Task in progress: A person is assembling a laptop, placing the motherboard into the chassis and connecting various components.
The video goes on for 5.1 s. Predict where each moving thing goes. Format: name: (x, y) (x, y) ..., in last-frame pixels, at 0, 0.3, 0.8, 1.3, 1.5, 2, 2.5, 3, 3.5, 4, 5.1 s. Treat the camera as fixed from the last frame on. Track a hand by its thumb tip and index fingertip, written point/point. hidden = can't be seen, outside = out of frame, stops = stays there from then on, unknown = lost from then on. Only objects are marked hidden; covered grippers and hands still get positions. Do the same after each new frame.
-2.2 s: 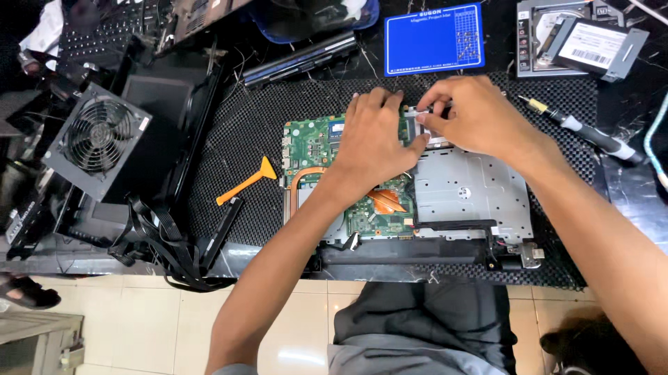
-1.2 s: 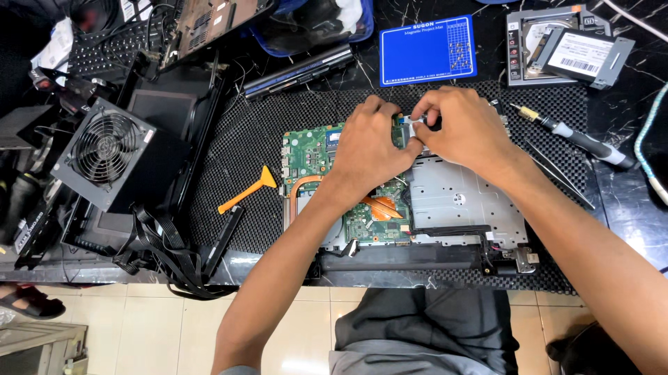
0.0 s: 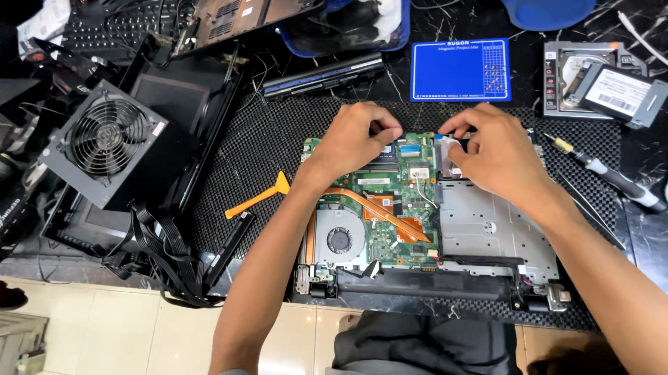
green laptop motherboard: (378, 198) (378, 198) (378, 198) (378, 198) (378, 198) (378, 198) (378, 198) (373, 197) (375, 193) (370, 186) (367, 192)
left hand: (396, 134)/(403, 130) (403, 132)/(400, 138) (403, 132)/(400, 136) (402, 132)/(399, 137) (376, 136)/(360, 114) (315, 242)/(302, 243) (311, 242)/(296, 231) (296, 247)/(287, 229) (305, 224)/(294, 225) (311, 195)/(316, 187) (300, 201)/(302, 183)
right hand: (458, 147)/(445, 132) (447, 146)/(443, 140) (441, 146)/(441, 140) (438, 149)/(440, 140) (454, 150)/(451, 153) (432, 219)/(448, 206) (440, 228)/(447, 201) (442, 229)/(449, 205) (441, 228)/(450, 201) (439, 230)/(448, 202) (430, 171)/(419, 156)

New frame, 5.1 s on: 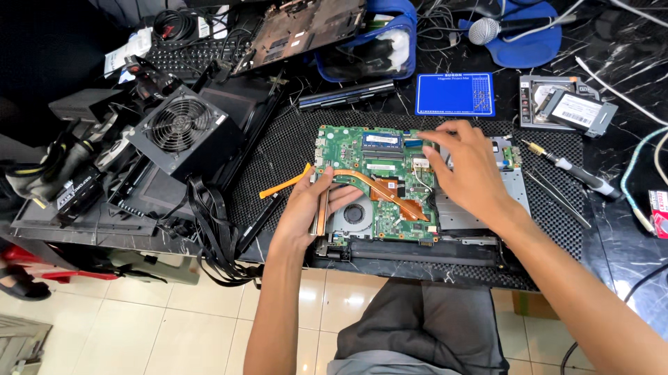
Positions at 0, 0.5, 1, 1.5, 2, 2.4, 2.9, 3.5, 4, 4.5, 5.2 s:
green laptop motherboard: (379, 180) (378, 179) (374, 176) (365, 176) (364, 176) (363, 186) (359, 195) (356, 193) (352, 186) (352, 187) (352, 152)
black and white wire bundle: (427, 187) (427, 187) (427, 187) (427, 187) (427, 179) (438, 173) (438, 173) (428, 173) (428, 173) (430, 184) (430, 184)
left hand: (328, 169)/(328, 164) (327, 167)/(318, 165) (323, 163)/(314, 162) (315, 164)/(310, 161) (316, 165)/(314, 162) (316, 169)/(310, 168) (310, 180)/(318, 183) (300, 180)/(312, 186) (297, 179)/(306, 185) (293, 180)/(303, 186) (306, 177)/(307, 161)
right hand: (428, 148)/(420, 139) (427, 151)/(421, 148) (426, 130)/(412, 125) (425, 158)/(441, 145) (430, 189)/(436, 168) (437, 180)/(444, 160) (440, 179)/(445, 161) (431, 178)/(432, 167) (423, 170)/(424, 154) (423, 151)/(426, 137) (425, 113)/(413, 128)

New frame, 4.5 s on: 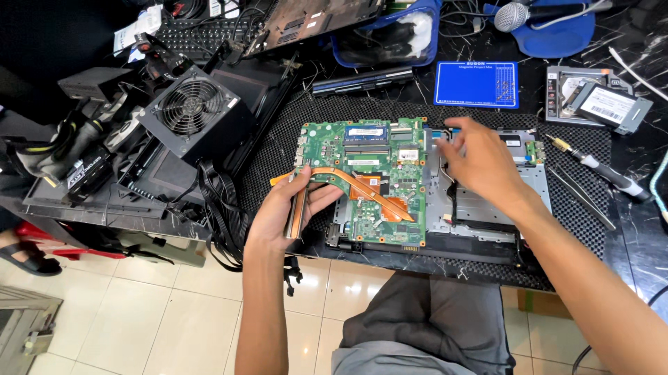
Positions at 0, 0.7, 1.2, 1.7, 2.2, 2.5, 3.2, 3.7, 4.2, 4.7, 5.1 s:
green laptop motherboard: (365, 177) (369, 141) (392, 112) (437, 139) (439, 152) (441, 152) (437, 157) (443, 155) (443, 156) (437, 158) (436, 157)
left hand: (307, 168)/(316, 174) (323, 165)/(324, 149) (365, 172)/(351, 138) (420, 210)/(445, 201) (443, 221)/(453, 219) (445, 224)/(460, 213) (409, 222)/(468, 201) (435, 226)/(481, 201) (439, 231)/(486, 205) (414, 230)/(475, 203) (408, 237)/(471, 207)
right hand: (443, 143)/(446, 128) (450, 102)/(434, 118) (483, 43)/(410, 73) (541, 34)/(410, 45) (509, 57)/(411, 36) (511, 56)/(406, 35) (476, 62)/(385, 60) (493, 56)/(385, 60) (487, 58)/(388, 59) (472, 65)/(389, 71) (470, 64)/(385, 65)

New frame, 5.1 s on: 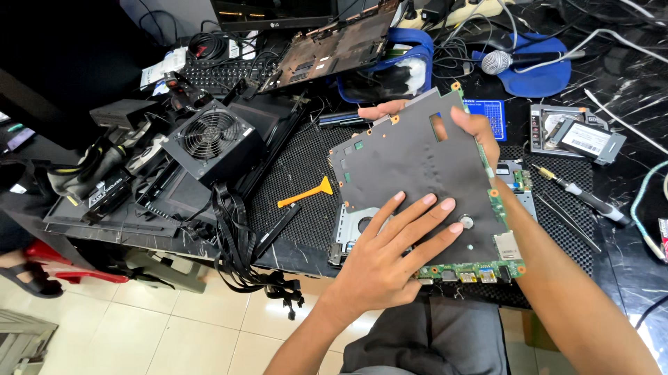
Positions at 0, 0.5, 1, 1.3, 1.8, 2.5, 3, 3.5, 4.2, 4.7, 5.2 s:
right hand: (450, 107)/(382, 106) (453, 107)/(384, 105) (455, 102)/(384, 105) (456, 102)/(383, 109) (457, 106)/(386, 113) (457, 108)/(385, 116) (459, 109)/(397, 110) (457, 111)/(391, 112) (456, 110)/(391, 111) (454, 110)/(387, 111) (456, 114)/(399, 127)

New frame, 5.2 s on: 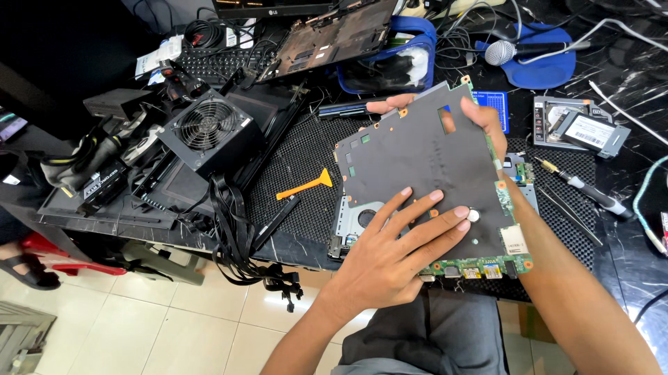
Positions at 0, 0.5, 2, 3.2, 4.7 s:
right hand: (464, 101)/(403, 115) (468, 92)/(424, 114) (458, 96)/(391, 97) (458, 100)/(397, 99) (462, 104)/(417, 114)

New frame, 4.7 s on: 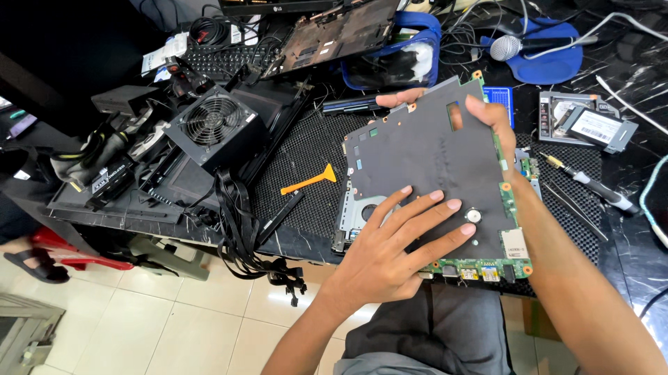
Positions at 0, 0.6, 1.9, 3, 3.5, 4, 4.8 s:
green laptop motherboard: (439, 175) (446, 173) (461, 181) (467, 184) (468, 186) (473, 185) (479, 185)
left hand: (409, 247)/(468, 228) (417, 245)/(475, 227) (447, 248)/(491, 234) (443, 251)/(491, 245) (454, 264)/(480, 253) (461, 266)/(484, 254) (465, 262)/(514, 251)
right hand: (466, 101)/(420, 110) (477, 96)/(471, 132) (513, 90)/(440, 122) (513, 95)/(430, 98) (506, 103)/(432, 101) (520, 98)/(432, 98) (552, 93)/(438, 93)

